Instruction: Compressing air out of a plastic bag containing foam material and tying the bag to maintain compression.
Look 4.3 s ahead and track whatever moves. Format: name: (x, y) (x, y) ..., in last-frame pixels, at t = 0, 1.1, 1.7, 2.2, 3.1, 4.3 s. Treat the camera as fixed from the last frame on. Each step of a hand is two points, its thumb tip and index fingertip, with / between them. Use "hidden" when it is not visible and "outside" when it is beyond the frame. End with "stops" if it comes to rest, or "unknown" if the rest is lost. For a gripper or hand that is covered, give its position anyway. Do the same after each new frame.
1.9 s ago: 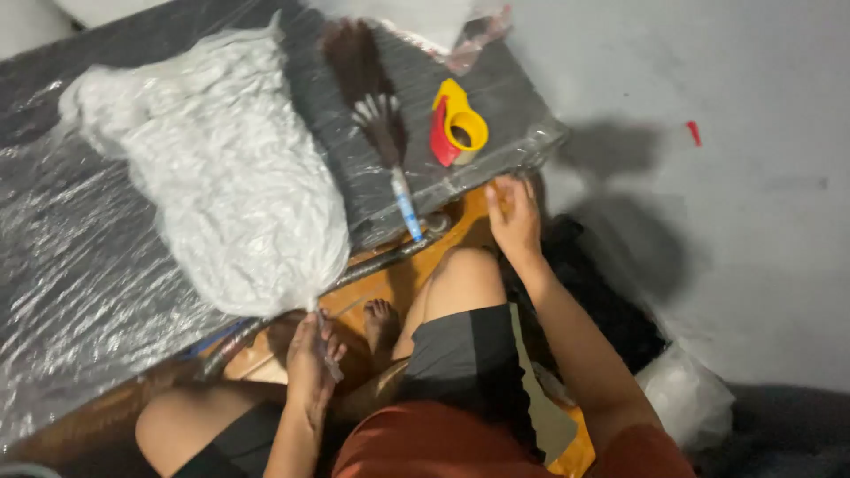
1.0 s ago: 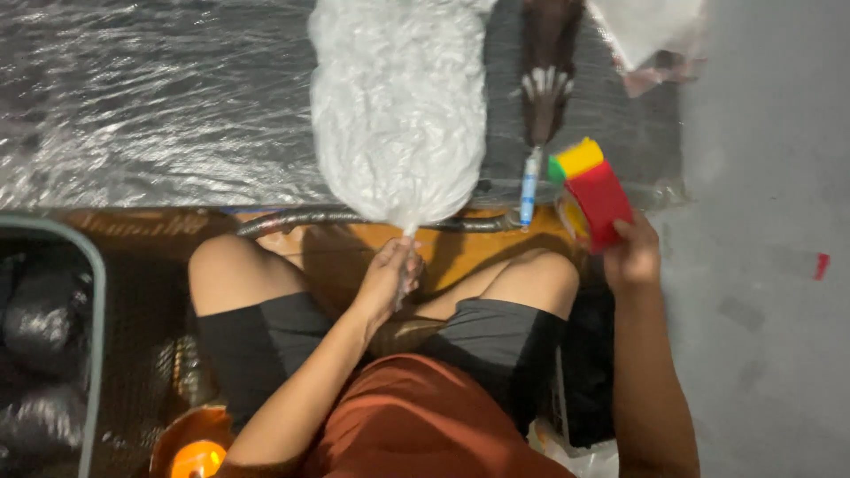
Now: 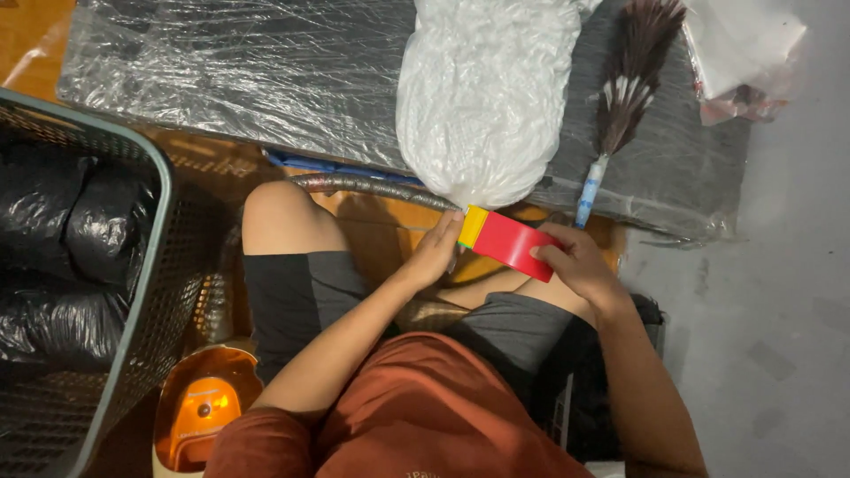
red and yellow tape dispenser: (510, 244) (510, 245) (546, 234) (511, 229) (511, 242) (545, 278)
left hand: (457, 213)/(467, 228) (463, 216)/(467, 230) (455, 209)/(468, 225) (437, 200)/(466, 227) (465, 208)/(469, 230) (464, 205)/(463, 230)
right hand: (534, 252)/(525, 247) (535, 258)/(530, 248) (581, 252)/(572, 238) (546, 239)/(540, 226) (535, 257)/(529, 237) (558, 286)/(573, 294)

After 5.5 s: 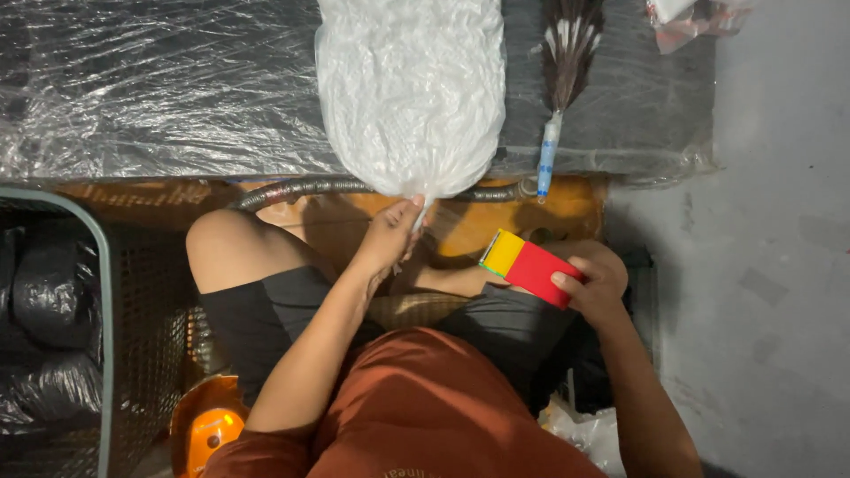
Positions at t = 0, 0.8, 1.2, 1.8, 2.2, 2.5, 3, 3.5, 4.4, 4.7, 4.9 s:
red and yellow tape dispenser: (533, 268) (511, 261) (512, 263) (491, 256) (488, 260) (616, 188) (628, 109) stops
left hand: (420, 196)/(426, 221) (422, 196)/(424, 224) (418, 197)/(421, 224) (419, 197)/(423, 225) (408, 197)/(409, 223) (405, 197)/(408, 221) (406, 193)/(413, 218) (407, 192)/(414, 216) (404, 201)/(405, 220) (404, 203)/(404, 223) (403, 205)/(407, 229)
right hand: (552, 298)/(558, 275) (522, 266)/(539, 279) (527, 270)/(544, 282) (495, 266)/(521, 270) (493, 266)/(512, 276) (642, 200)/(635, 235) (601, 137)/(656, 111) (456, 216)/(459, 197) (436, 216)/(432, 213) (401, 214)/(398, 203) (382, 216)/(377, 204)

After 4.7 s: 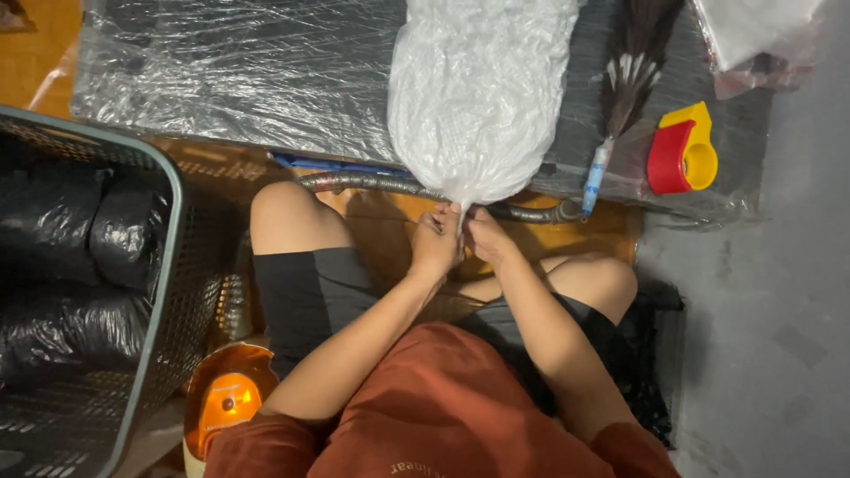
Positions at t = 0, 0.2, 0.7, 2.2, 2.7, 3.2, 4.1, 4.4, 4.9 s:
white foam in clear plastic bag: (478, 84) (478, 80) (478, 77) (485, 77) (479, 84) (493, 99) stops
left hand: (455, 203)/(451, 223) (454, 205)/(453, 229) (448, 206)/(452, 228) (464, 226)/(468, 221) (477, 218)/(479, 214) (497, 238)/(497, 230) (501, 240)/(495, 235) stops
right hand: (447, 216)/(445, 206) (429, 215)/(426, 204) (395, 218)/(386, 207) (423, 212)/(422, 220) (487, 215)/(493, 216) (535, 240)/(534, 237) (532, 244)/(529, 242) (531, 245)/(528, 245) (530, 244)/(544, 231)

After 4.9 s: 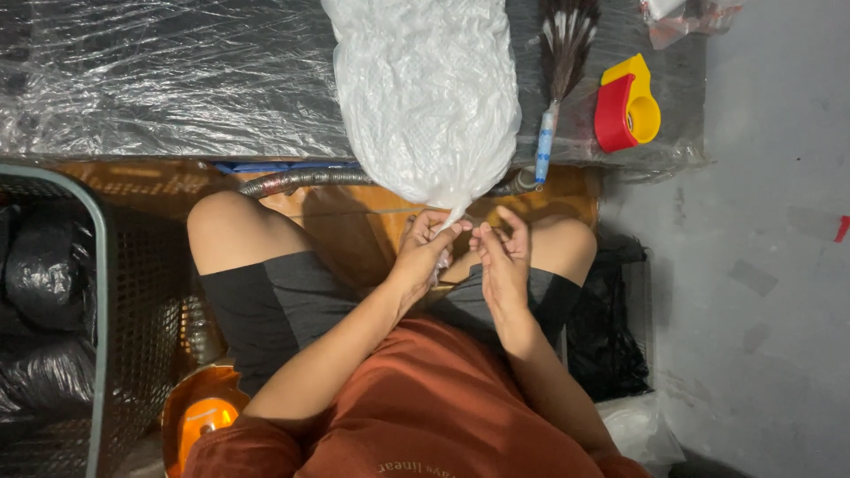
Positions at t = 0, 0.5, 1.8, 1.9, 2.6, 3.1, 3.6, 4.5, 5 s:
white foam in clear plastic bag: (425, 82) (425, 81) (422, 81) (424, 79) (422, 46) (421, 49) (421, 49) (427, 38) (425, 35)
left hand: (459, 227)/(451, 218) (457, 230)/(451, 222) (457, 225)/(451, 219) (457, 225)/(450, 220) (453, 218)/(456, 223) (451, 215)/(452, 222) (454, 208)/(442, 213) (444, 252)/(472, 217) (442, 179)/(465, 151)
right hand: (486, 225)/(499, 210) (483, 228)/(482, 214) (467, 230)/(471, 212) (467, 228)/(466, 218) (462, 206)/(465, 238) (459, 217)/(462, 209) (456, 221)/(449, 199) (461, 211)/(453, 186) (457, 193)/(460, 178)

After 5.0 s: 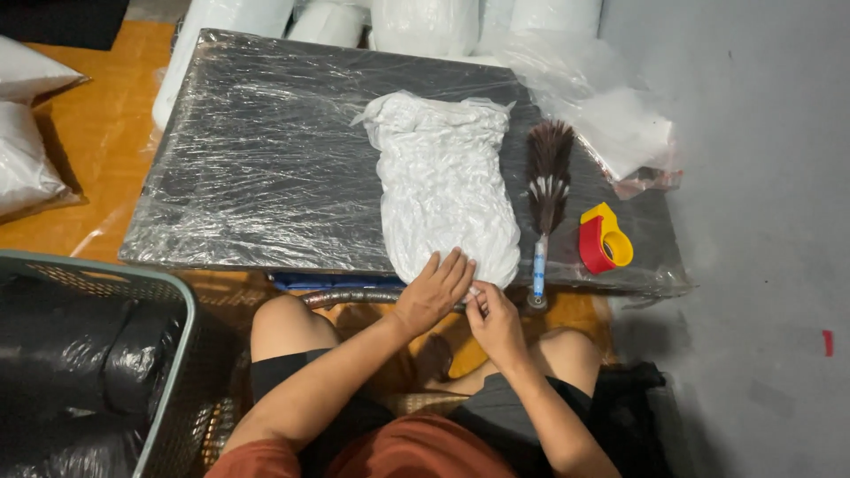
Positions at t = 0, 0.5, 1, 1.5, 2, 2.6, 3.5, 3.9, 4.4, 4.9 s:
white foam in clear plastic bag: (445, 190) (443, 179) (433, 187) (435, 184) (437, 185) (438, 183) (438, 172) (438, 165) (439, 171) (439, 195)
left hand: (458, 286)/(474, 265) (455, 262)/(469, 234) (448, 287)/(458, 230) (459, 255)/(449, 237) (452, 291)/(455, 224) (456, 275)/(445, 223) (461, 251)/(446, 219) (466, 221)/(445, 206) (468, 232)/(440, 207) (468, 240)/(433, 227)
right hand: (469, 298)/(471, 285) (453, 289)/(456, 266) (439, 286)/(446, 255) (449, 260)/(453, 245) (450, 243)/(461, 242) (460, 219)/(458, 212) (443, 254)/(452, 201) (448, 245)/(453, 205) (455, 245)/(454, 206) (450, 263)/(457, 217)

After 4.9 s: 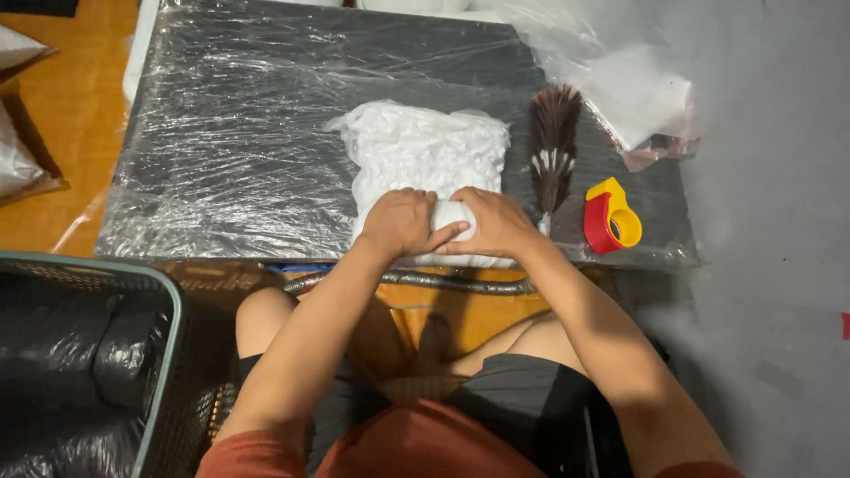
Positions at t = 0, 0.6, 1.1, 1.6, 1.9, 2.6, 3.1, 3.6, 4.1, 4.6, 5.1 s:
white foam in clear plastic bag: (430, 179) (428, 172) (430, 166) (427, 165) (431, 158) (434, 146) (431, 151) (436, 165) (440, 192) (435, 179) (431, 177)
left hand: (462, 230)/(425, 213) (466, 206)/(431, 210) (459, 173)/(431, 191) (458, 186)/(439, 160) (444, 154)/(431, 169) (429, 100)/(422, 133) (458, 187)/(436, 138) (453, 218)/(436, 157) (456, 240)/(436, 188) (458, 190)/(428, 162) (469, 161)/(441, 143)
right hand: (443, 254)/(450, 203) (433, 249)/(458, 178) (432, 218)/(454, 178) (441, 211)/(451, 175) (427, 195)/(454, 170) (426, 139)/(454, 153) (439, 156)/(449, 154) (436, 170)/(457, 170) (445, 191)/(459, 174) (442, 145)/(454, 162) (450, 131)/(455, 148)

